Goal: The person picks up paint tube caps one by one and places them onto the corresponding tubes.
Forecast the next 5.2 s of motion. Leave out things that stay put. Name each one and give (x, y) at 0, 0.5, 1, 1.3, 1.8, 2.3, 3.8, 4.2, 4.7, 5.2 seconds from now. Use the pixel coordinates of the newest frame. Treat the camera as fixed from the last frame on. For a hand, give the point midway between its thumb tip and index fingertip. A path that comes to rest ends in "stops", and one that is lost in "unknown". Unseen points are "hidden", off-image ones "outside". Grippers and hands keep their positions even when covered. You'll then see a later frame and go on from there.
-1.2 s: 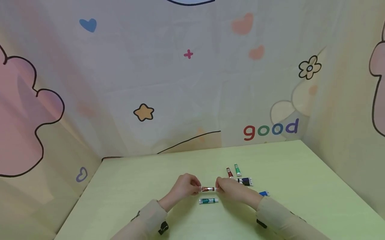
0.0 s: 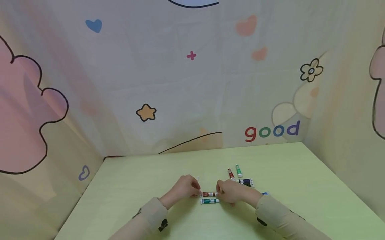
light green paint tube: (238, 171) (238, 171) (238, 171) (238, 171) (238, 171) (238, 170) (239, 168) (242, 149) (238, 120) (231, 127)
small white tube cap: (183, 179) (183, 179) (183, 179) (183, 179) (183, 179) (183, 179) hidden (184, 155) (181, 128) (182, 136)
left hand: (202, 187) (197, 181) (190, 177) (185, 174) (182, 171) (184, 171) (189, 173) (188, 154) (184, 128) (186, 136)
right hand: (217, 190) (223, 180) (232, 175) (236, 173) (242, 167) (237, 166) (239, 166) (242, 150) (237, 126) (231, 133)

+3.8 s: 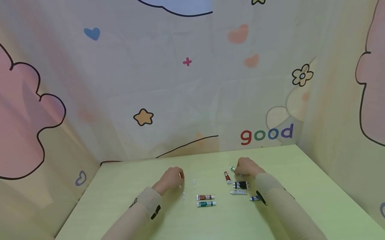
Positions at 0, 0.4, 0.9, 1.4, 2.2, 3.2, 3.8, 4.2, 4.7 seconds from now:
light green paint tube: (235, 170) (237, 151) (232, 124) (224, 130) (212, 157) (207, 169) (208, 171) (206, 172) (199, 176)
small white tube cap: hidden (180, 159) (177, 131) (178, 139) (193, 161) (196, 172) (195, 175) (193, 176) (192, 179)
left hand: (186, 176) (185, 157) (181, 132) (182, 139) (195, 161) (199, 169) (198, 173) (197, 174) (195, 177)
right hand: (235, 169) (237, 153) (232, 129) (225, 136) (214, 159) (210, 170) (206, 173) (204, 173) (202, 177)

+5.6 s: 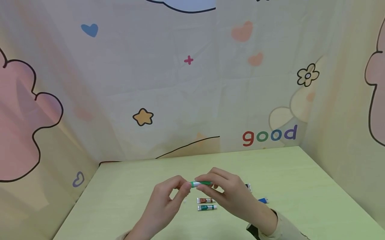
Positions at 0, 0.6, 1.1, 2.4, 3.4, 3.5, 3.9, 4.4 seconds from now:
light green paint tube: (202, 184) (205, 187) (206, 187) (201, 185) (198, 174) (199, 174) (201, 181) (204, 189)
small white tube cap: (189, 185) (195, 190) (194, 188) (190, 186) (188, 174) (189, 174) (192, 183) (195, 190)
left hand: (193, 185) (200, 189) (197, 187) (195, 183) (193, 170) (193, 170) (196, 179) (199, 186)
right hand: (199, 182) (204, 184) (203, 185) (211, 181) (208, 171) (208, 172) (210, 176) (211, 183)

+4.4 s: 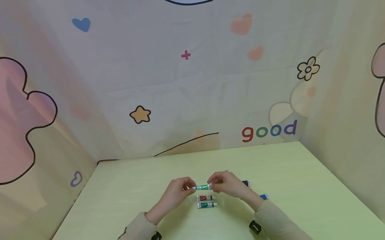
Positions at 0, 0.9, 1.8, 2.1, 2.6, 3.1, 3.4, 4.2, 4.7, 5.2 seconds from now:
left hand: (198, 184) (199, 188) (200, 187) (200, 187) (198, 186) (180, 174) (166, 173) (176, 181) (183, 181) (185, 183)
right hand: (211, 181) (212, 187) (213, 186) (212, 186) (214, 184) (231, 173) (247, 170) (261, 182) (263, 188) (260, 194)

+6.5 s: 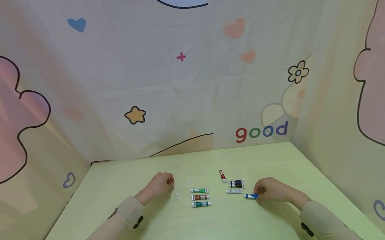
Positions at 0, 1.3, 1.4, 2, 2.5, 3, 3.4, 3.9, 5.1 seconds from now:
blue paint tube: (252, 196) (237, 160) (236, 160) (224, 158) (214, 166) (206, 172) (203, 177) (202, 179) (198, 183)
small white tube cap: (173, 185) (161, 165) (161, 164) (168, 164) (174, 168) (183, 173) (188, 178) (189, 179) (186, 184)
left hand: (177, 182) (167, 162) (167, 162) (173, 161) (178, 165) (186, 170) (191, 174) (192, 174) (187, 180)
right hand: (253, 193) (240, 162) (238, 161) (227, 159) (218, 166) (211, 173) (207, 176) (205, 179) (201, 181)

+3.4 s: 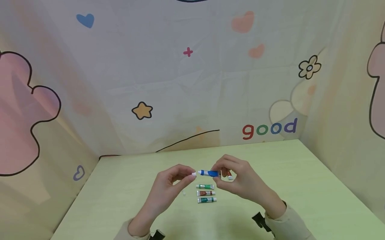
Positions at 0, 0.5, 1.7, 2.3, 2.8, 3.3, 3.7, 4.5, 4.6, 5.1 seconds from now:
blue paint tube: (209, 173) (208, 176) (204, 180) (200, 184) (202, 180) (202, 179) (204, 179) (201, 182) (201, 182) (205, 185)
small white tube cap: (194, 174) (195, 175) (192, 180) (191, 183) (191, 178) (193, 177) (193, 179) (190, 182) (190, 182) (195, 186)
left hand: (197, 171) (198, 171) (193, 177) (193, 177) (196, 173) (198, 172) (199, 173) (194, 178) (195, 178) (199, 183)
right hand: (213, 173) (211, 176) (207, 178) (205, 181) (204, 179) (205, 177) (208, 177) (203, 179) (204, 180) (208, 181)

